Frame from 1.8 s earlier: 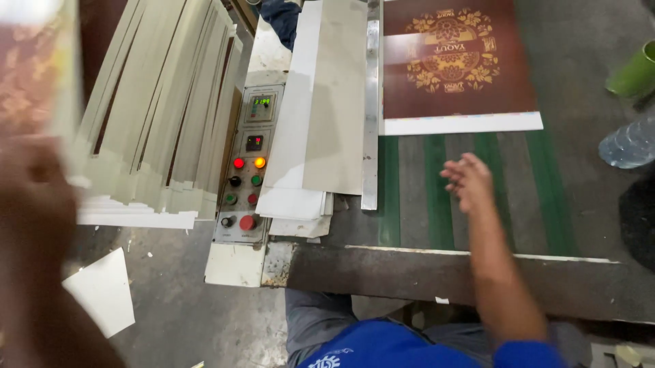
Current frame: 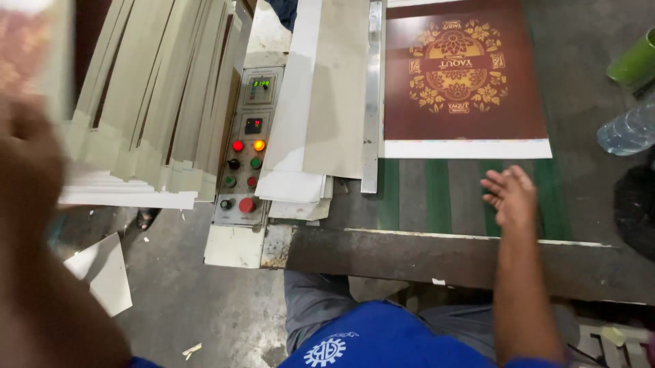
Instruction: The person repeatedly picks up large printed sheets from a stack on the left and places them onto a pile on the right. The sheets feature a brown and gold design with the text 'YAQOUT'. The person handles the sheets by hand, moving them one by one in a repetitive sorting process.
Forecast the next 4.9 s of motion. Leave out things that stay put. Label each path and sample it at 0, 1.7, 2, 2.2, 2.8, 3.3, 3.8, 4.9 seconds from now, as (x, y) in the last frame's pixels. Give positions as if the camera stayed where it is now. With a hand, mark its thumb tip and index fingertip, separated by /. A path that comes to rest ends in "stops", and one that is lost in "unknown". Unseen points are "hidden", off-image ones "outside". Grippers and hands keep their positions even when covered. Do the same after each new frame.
brown and gold printed sheet: (26, 49) (462, 115) (455, 29) (455, 29) (455, 29) (455, 29) (455, 29) hidden
brown and gold printed sheet: hidden hidden (54, 45) (150, 90) (360, 108) (475, 149) (468, 126) (458, 33)
brown and gold printed sheet: hidden hidden hidden hidden (11, 63) (11, 63) hidden (403, 147)
right hand: (505, 170)/(507, 163) (520, 202)/(524, 197) (507, 193)/(516, 186) (436, 196)/(438, 183) (426, 209)/(427, 203) (546, 257)/(550, 252) (520, 220)/(526, 212) (483, 240)/(486, 232)

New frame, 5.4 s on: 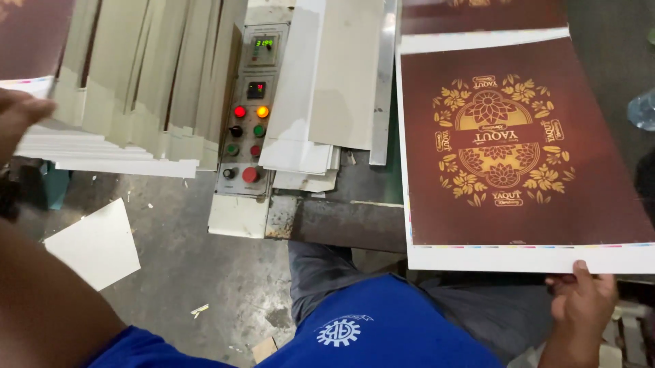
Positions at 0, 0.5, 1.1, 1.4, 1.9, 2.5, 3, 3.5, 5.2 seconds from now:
brown and gold printed sheet: (504, 145) (499, 117) (468, 80) (468, 80) (468, 80) (468, 80) hidden hidden hidden
brown and gold printed sheet: (31, 43) (77, 23) (74, 92) (99, 81) (468, 70) (495, 139) (485, 95) (531, 63) hidden
brown and gold printed sheet: hidden hidden (2, 199) (2, 168) (90, 93) (91, 78) (117, 80) (347, 88) (568, 112)
left hand: (55, 105)/(54, 119) (107, 96)/(78, 122) outside (276, 121)/(278, 111) (317, 198)/(291, 163) (124, 166)/(125, 160) (167, 177)/(165, 168) (388, 218)/(403, 188) unknown
right hand: (577, 263)/(585, 253) (536, 222)/(544, 214) (486, 196)/(491, 180) (411, 169)/(405, 148) (511, 225)/(521, 213) (548, 257)/(559, 247) (545, 189)/(539, 187) (434, 204)/(421, 189) (537, 204)/(540, 198)

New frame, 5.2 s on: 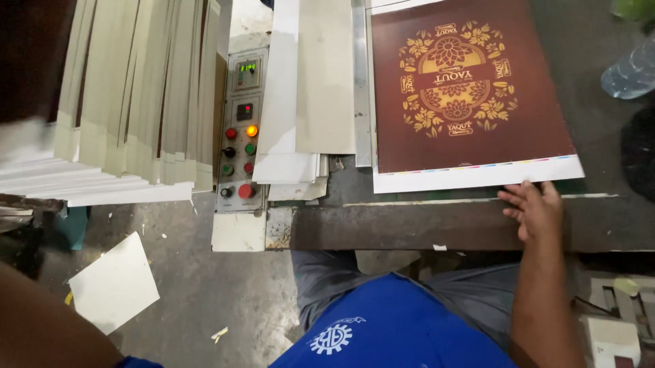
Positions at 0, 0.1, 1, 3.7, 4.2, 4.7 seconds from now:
brown and gold printed sheet: (458, 87) (445, 54) (445, 54) hidden hidden hidden
brown and gold printed sheet: hidden hidden (430, 107) (450, 33) hidden hidden
brown and gold printed sheet: hidden hidden outside (479, 140) (466, 115) (450, 76)
brown and gold printed sheet: hidden hidden hidden hidden (117, 112) (269, 98)
right hand: (525, 183)/(528, 177) (517, 191)/(523, 182) (489, 204)/(494, 197) (550, 257)/(554, 248) (525, 215)/(528, 207) (432, 219)/(435, 197)

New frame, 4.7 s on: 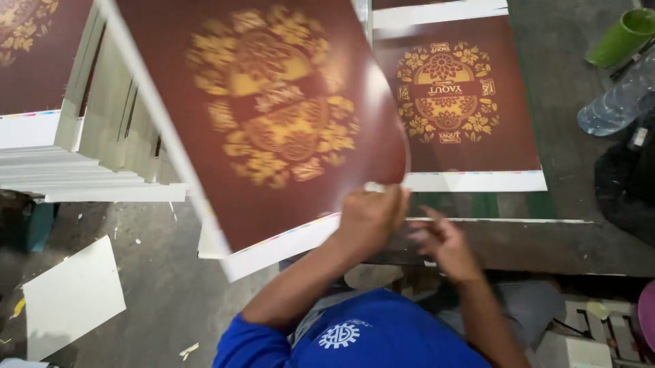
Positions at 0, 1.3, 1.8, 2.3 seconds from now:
brown and gold printed sheet: (274, 107) (468, 166) (455, 135) (444, 91)
brown and gold printed sheet: (36, 56) hidden hidden (37, 128)
right hand: (423, 233)/(425, 212) (546, 277)/(548, 273) (518, 230)/(523, 221) (491, 213)/(493, 201)

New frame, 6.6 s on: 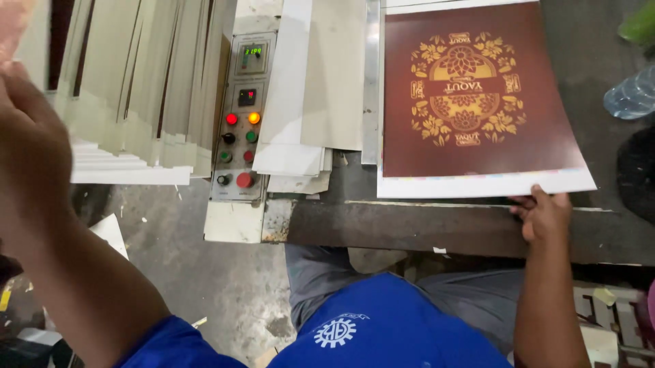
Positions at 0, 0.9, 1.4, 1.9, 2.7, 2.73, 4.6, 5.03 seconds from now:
brown and gold printed sheet: (469, 94) (427, 8) (427, 8) (427, 8) hidden hidden hidden hidden
brown and gold printed sheet: (15, 36) (382, 103) (475, 135) (465, 131) (471, 67) (471, 67) hidden hidden
brown and gold printed sheet: hidden hidden hidden hidden (276, 97) (291, 99) (479, 105) (553, 49)
brown and gold printed sheet: hidden hidden hidden hidden (0, 26) (0, 26) hidden (297, 40)
left hand: (24, 114)/(37, 131) (342, 139)/(330, 118) unknown
right hand: (535, 188)/(539, 177) (449, 203)/(450, 192) (529, 217)/(531, 205) (530, 241)/(534, 233) (390, 226)/(391, 195) (387, 224)/(388, 198) (501, 208)/(506, 201) (368, 218)/(363, 193)

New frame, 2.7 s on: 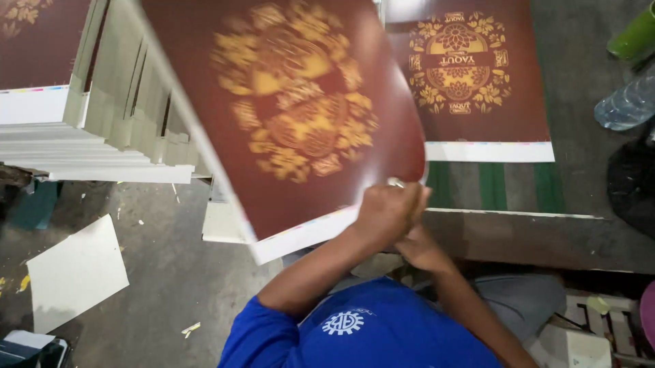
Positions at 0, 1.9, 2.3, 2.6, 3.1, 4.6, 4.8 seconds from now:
brown and gold printed sheet: (295, 102) (478, 109) (531, 51) (531, 51) (531, 51) hidden hidden
brown and gold printed sheet: (36, 43) hidden (298, 46) (368, 77) (446, 150) (506, 65) (506, 65)
brown and gold printed sheet: hidden hidden (37, 17) (37, 17) (37, 17) (219, 92) (306, 94)
right hand: (390, 226)/(391, 202) (505, 211)/(510, 204) (371, 220)/(367, 196) (397, 204)/(393, 200) (523, 248)/(523, 243) (418, 212)/(417, 193) (379, 230)/(381, 204)

